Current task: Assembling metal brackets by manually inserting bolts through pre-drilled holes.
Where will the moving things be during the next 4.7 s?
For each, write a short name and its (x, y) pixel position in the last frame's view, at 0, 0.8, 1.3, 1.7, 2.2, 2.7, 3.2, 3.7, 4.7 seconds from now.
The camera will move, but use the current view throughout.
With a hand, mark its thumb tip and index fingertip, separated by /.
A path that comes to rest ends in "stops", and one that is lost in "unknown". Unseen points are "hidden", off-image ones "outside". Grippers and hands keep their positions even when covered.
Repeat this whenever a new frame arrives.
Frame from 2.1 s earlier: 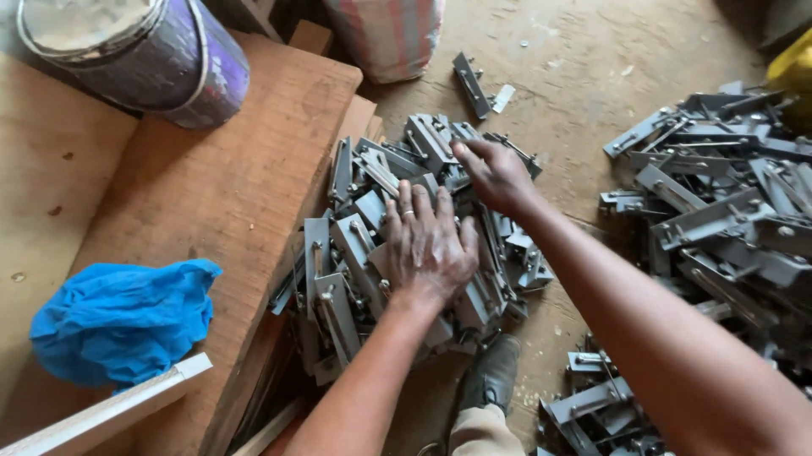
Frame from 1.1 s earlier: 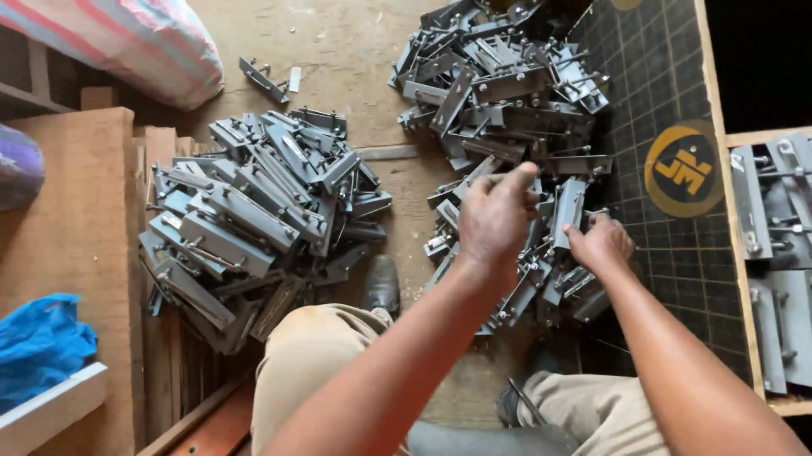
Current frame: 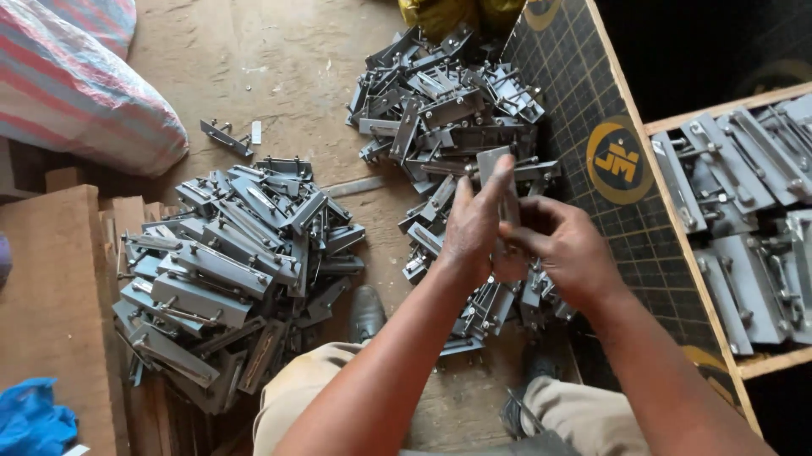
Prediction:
grey metal angle bracket with bolts: (502, 209) (497, 236) (477, 230) (497, 239) (515, 255) (511, 253) (544, 284) (556, 298) (516, 251)
left hand: (507, 160)/(492, 178) (501, 206)/(507, 193) (460, 184)/(475, 190) (492, 201)/(494, 208) (506, 218)/(512, 234) (510, 224)/(513, 236) (544, 235)/(548, 260) (548, 250)/(561, 276) (509, 208)/(502, 219)
right hand: (493, 226)/(496, 208) (531, 223)/(521, 224) (516, 261)/(506, 243) (554, 205)/(514, 218) (554, 215)/(525, 245) (548, 210)/(525, 244) (620, 180)/(558, 180) (626, 189)/(575, 195) (618, 191)/(547, 188)

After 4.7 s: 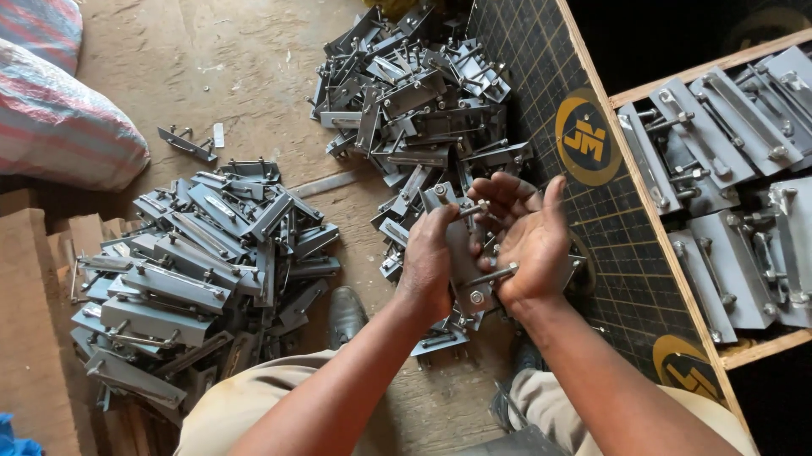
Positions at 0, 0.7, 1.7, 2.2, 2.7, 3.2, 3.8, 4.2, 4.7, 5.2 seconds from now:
grey metal angle bracket with bolts: (462, 253) (462, 260) (445, 244) (448, 245) (446, 245) (455, 246) (455, 259) (452, 251) (419, 230) (419, 237)
left hand: (458, 204)/(456, 215) (459, 218)/(473, 229) (466, 206)/(467, 207) (468, 210)/(472, 212) (460, 205)/(469, 209) (455, 206)/(461, 215) (453, 220)/(464, 229) (450, 214)/(457, 219) (414, 179)/(419, 195) (417, 180)/(429, 202)
right hand: (569, 179)/(495, 180) (567, 179)/(507, 185) (490, 198)/(474, 227) (489, 204)/(477, 230) (479, 218)/(476, 215) (496, 203)/(476, 226) (501, 218)/(487, 243) (495, 207)/(480, 236) (467, 249)/(461, 241) (458, 249)/(457, 247)

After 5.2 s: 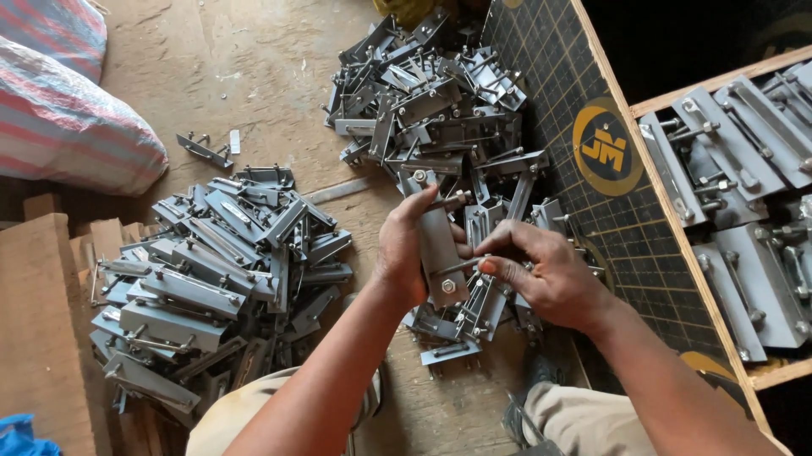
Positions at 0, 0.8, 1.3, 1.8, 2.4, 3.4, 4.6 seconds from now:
grey metal angle bracket with bolts: (436, 241) (432, 228) (433, 236) (444, 214) (431, 240) (432, 236) (429, 226)
left hand: (435, 183)/(446, 205) (438, 185)/(443, 196) (438, 187)/(447, 203) (460, 195)/(457, 193) (443, 195)/(447, 216) (441, 189)/(457, 209) (428, 186)/(446, 196)
right hand: (477, 253)/(475, 252) (473, 251)/(479, 268) (475, 257)/(486, 269) (464, 243)/(480, 283) (461, 272)/(473, 275) (469, 258)/(480, 261) (477, 239)/(477, 257)

